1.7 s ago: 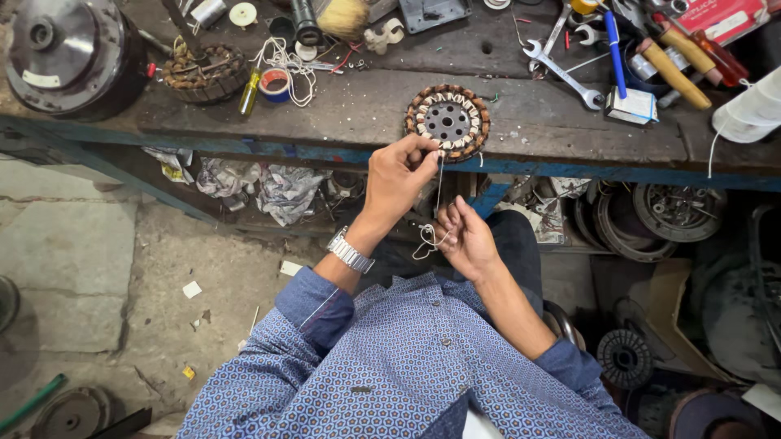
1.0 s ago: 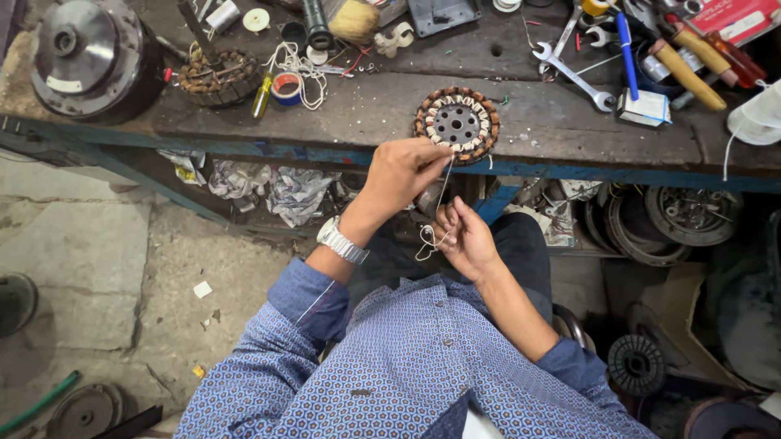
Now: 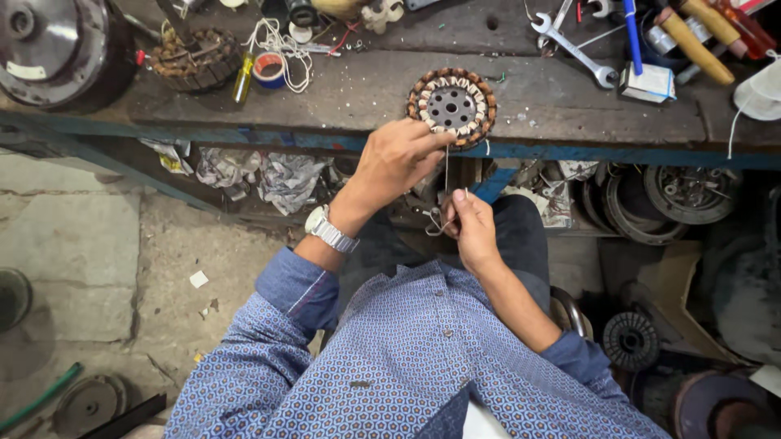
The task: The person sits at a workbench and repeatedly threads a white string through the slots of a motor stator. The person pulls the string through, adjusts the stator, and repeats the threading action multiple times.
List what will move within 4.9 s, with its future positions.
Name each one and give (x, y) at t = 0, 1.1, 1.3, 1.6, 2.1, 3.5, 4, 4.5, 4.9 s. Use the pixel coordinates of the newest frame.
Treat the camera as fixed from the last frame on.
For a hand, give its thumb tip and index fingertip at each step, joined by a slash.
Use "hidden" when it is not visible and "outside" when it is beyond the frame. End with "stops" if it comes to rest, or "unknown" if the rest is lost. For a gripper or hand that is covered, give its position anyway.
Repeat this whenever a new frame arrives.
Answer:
white lacing string: (439, 216) (466, 227) (475, 228) (468, 255) (463, 229) (449, 225) (426, 207) (421, 221) (424, 218)
left hand: (439, 158)/(450, 138) (456, 240)/(453, 222) (458, 258)/(462, 224) (472, 273)/(464, 259) (415, 215)/(404, 225) (458, 235)/(455, 226) (445, 247)/(462, 241) (456, 281)/(473, 258) (428, 248)/(423, 241)
right hand: (460, 191)/(454, 216) (505, 228)/(499, 236) (501, 233)/(497, 244) (478, 252)/(477, 254) (555, 243)/(558, 242) (509, 246)/(465, 232) (474, 263)/(451, 253) (457, 283)/(444, 291) (473, 272)/(460, 258)

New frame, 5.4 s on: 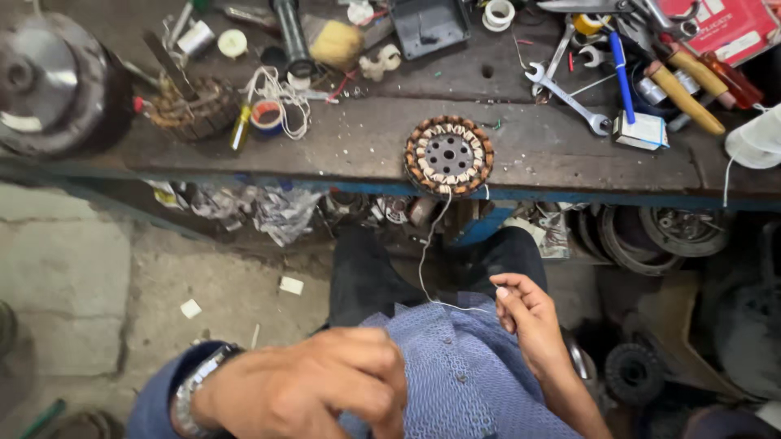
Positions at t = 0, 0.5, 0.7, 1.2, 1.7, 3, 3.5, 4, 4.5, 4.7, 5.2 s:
white lacing string: (427, 295) (390, 271) (402, 270) (413, 250) (415, 254) (422, 305) (420, 305) (424, 311) (420, 308) stops
thin copper wire needle: (449, 304) (455, 307) (474, 298) hidden hidden hidden (460, 254) (502, 233) (470, 224) (468, 221) (469, 210)
left hand: outside/(370, 433) (456, 320)/(465, 309) (445, 306)/(451, 308) (436, 282)/(430, 281) (452, 278)/(436, 282) (443, 250)/(437, 248) (446, 228)/(440, 231) (445, 221)/(440, 215) (445, 199)/(441, 178) stops
right hand: (502, 291)/(493, 282) (482, 306)/(466, 305) (502, 298)/(487, 292) (466, 287)/(471, 260) (448, 283)/(451, 279) (477, 265)/(478, 257) (467, 273)/(469, 262) (513, 250)/(517, 247) (493, 237)/(494, 234) (494, 228)/(494, 227) (493, 218)/(492, 217)

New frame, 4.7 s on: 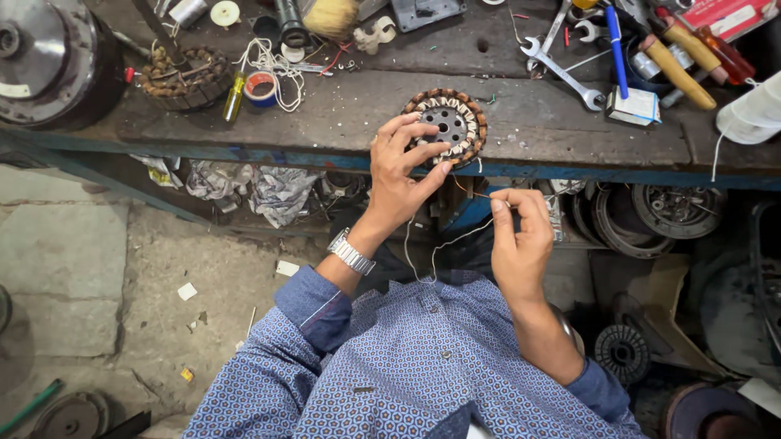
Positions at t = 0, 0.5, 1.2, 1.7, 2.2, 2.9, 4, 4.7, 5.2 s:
white lacing string: (417, 277) (416, 276) (414, 273) (419, 274) (423, 277) (422, 268) (443, 217) (533, 239) (453, 293)
thin copper wire needle: (471, 191) (472, 180) (454, 175) hidden hidden hidden hidden hidden hidden
left hand: (447, 166)/(446, 148) (447, 167)/(447, 147) (445, 145)/(442, 134) (450, 131)/(447, 131) (438, 118)/(434, 118) (439, 111)/(433, 108) (448, 255)/(448, 267) (419, 266)/(421, 268) (420, 229)/(418, 212)
right hand: (497, 199)/(497, 198) (496, 189)/(496, 188) (461, 187)/(462, 180) (460, 178)/(465, 165) (440, 229)/(442, 225) (464, 209)/(452, 212) (465, 216)/(434, 223) (615, 325)/(555, 285) (475, 249)/(466, 232)

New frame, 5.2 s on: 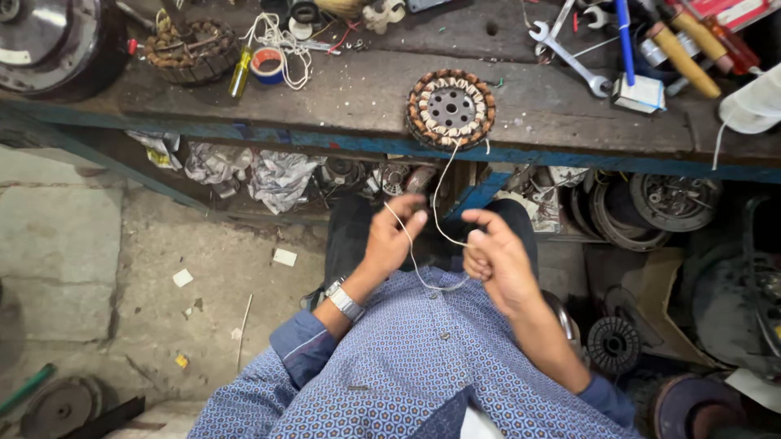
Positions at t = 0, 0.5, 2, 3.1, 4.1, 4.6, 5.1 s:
white lacing string: (454, 283) (451, 235) (443, 242) (403, 216) (437, 205) (424, 190) (442, 219)
thin copper wire needle: hidden hidden hidden hidden hidden (443, 246) (463, 214)
left hand: (421, 219)/(419, 202) (455, 158)/(463, 128) (417, 173)/(411, 153) (453, 262)/(466, 252) (431, 287)/(426, 281) (438, 243)/(436, 240) (440, 191)/(434, 193)
right hand: (476, 238)/(467, 222) (471, 257)/(462, 255) (460, 259)/(471, 217) (431, 268)/(428, 249) (440, 271)/(429, 256) (445, 256)/(440, 243) (480, 232)/(484, 229)

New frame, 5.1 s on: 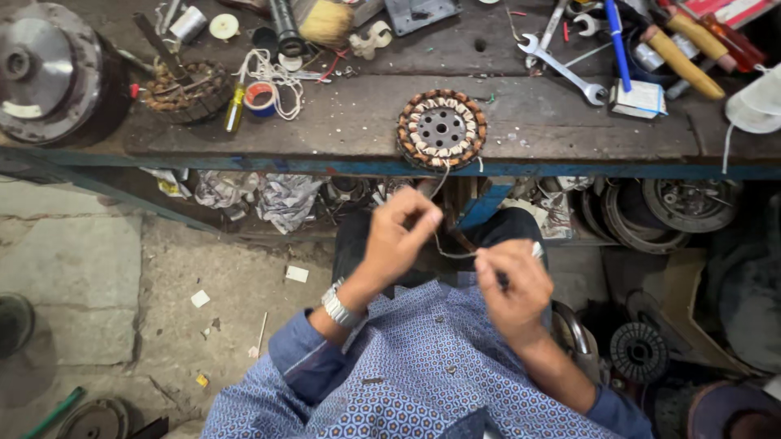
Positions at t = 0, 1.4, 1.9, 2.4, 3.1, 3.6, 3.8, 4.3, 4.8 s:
white lacing string: (439, 244) (429, 232) (435, 222) (423, 222) (414, 235) (427, 227) (428, 227) (435, 195) (427, 199)
thin copper wire needle: (461, 239) (468, 189) (467, 188) (465, 186) (463, 178) hidden hidden hidden hidden
left hand: (438, 215)/(432, 217) (442, 169)/(430, 151) (441, 168)/(429, 150) (439, 170)/(432, 149) (440, 169)/(433, 147) (449, 148)/(443, 142) (448, 141)/(443, 138) (432, 143)/(427, 141) (415, 151)/(422, 168)
right hand: (480, 257)/(483, 253) (479, 201)/(481, 204) (479, 202)/(482, 204) (472, 196)/(476, 203) (466, 188)/(469, 189) (455, 179)/(458, 178) (451, 184)/(460, 178) (436, 248)/(438, 245) (433, 248)/(431, 249)

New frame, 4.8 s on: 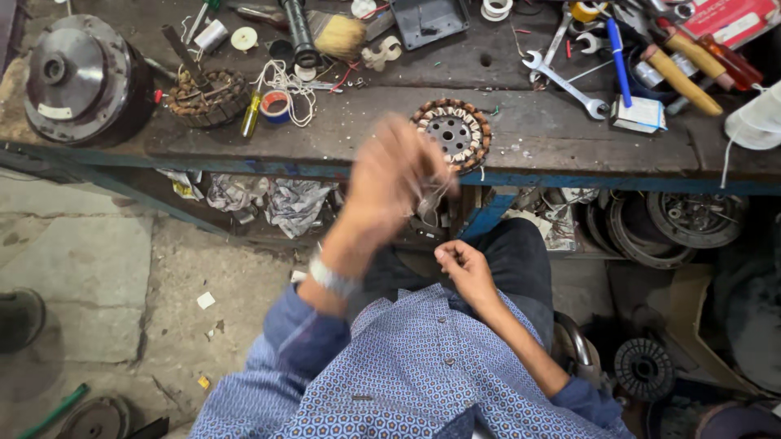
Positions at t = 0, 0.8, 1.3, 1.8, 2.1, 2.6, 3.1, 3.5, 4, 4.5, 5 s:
white lacing string: (433, 201) (499, 252) (522, 253) (454, 271) (457, 268) (450, 284) (478, 264) (458, 252) (450, 256) (472, 201) (488, 238)
left hand: (423, 155)/(429, 172) (424, 274)/(423, 270) (432, 265)/(426, 259) (454, 168)/(452, 164) (455, 170)/(450, 163) (454, 174)/(453, 160) (445, 177)/(449, 161) (446, 171)/(448, 160) (443, 174)/(448, 158) (447, 197)/(432, 178) (397, 268)/(389, 264)
right hand: (437, 253)/(435, 254) (477, 290)/(474, 274) (493, 272)/(494, 256) (449, 298)/(443, 284) (450, 280)/(444, 265) (441, 315)/(435, 305) (498, 294)/(491, 296) (486, 260)/(488, 273) (476, 228)/(476, 241) (464, 231)/(463, 230) (493, 246)/(484, 245)

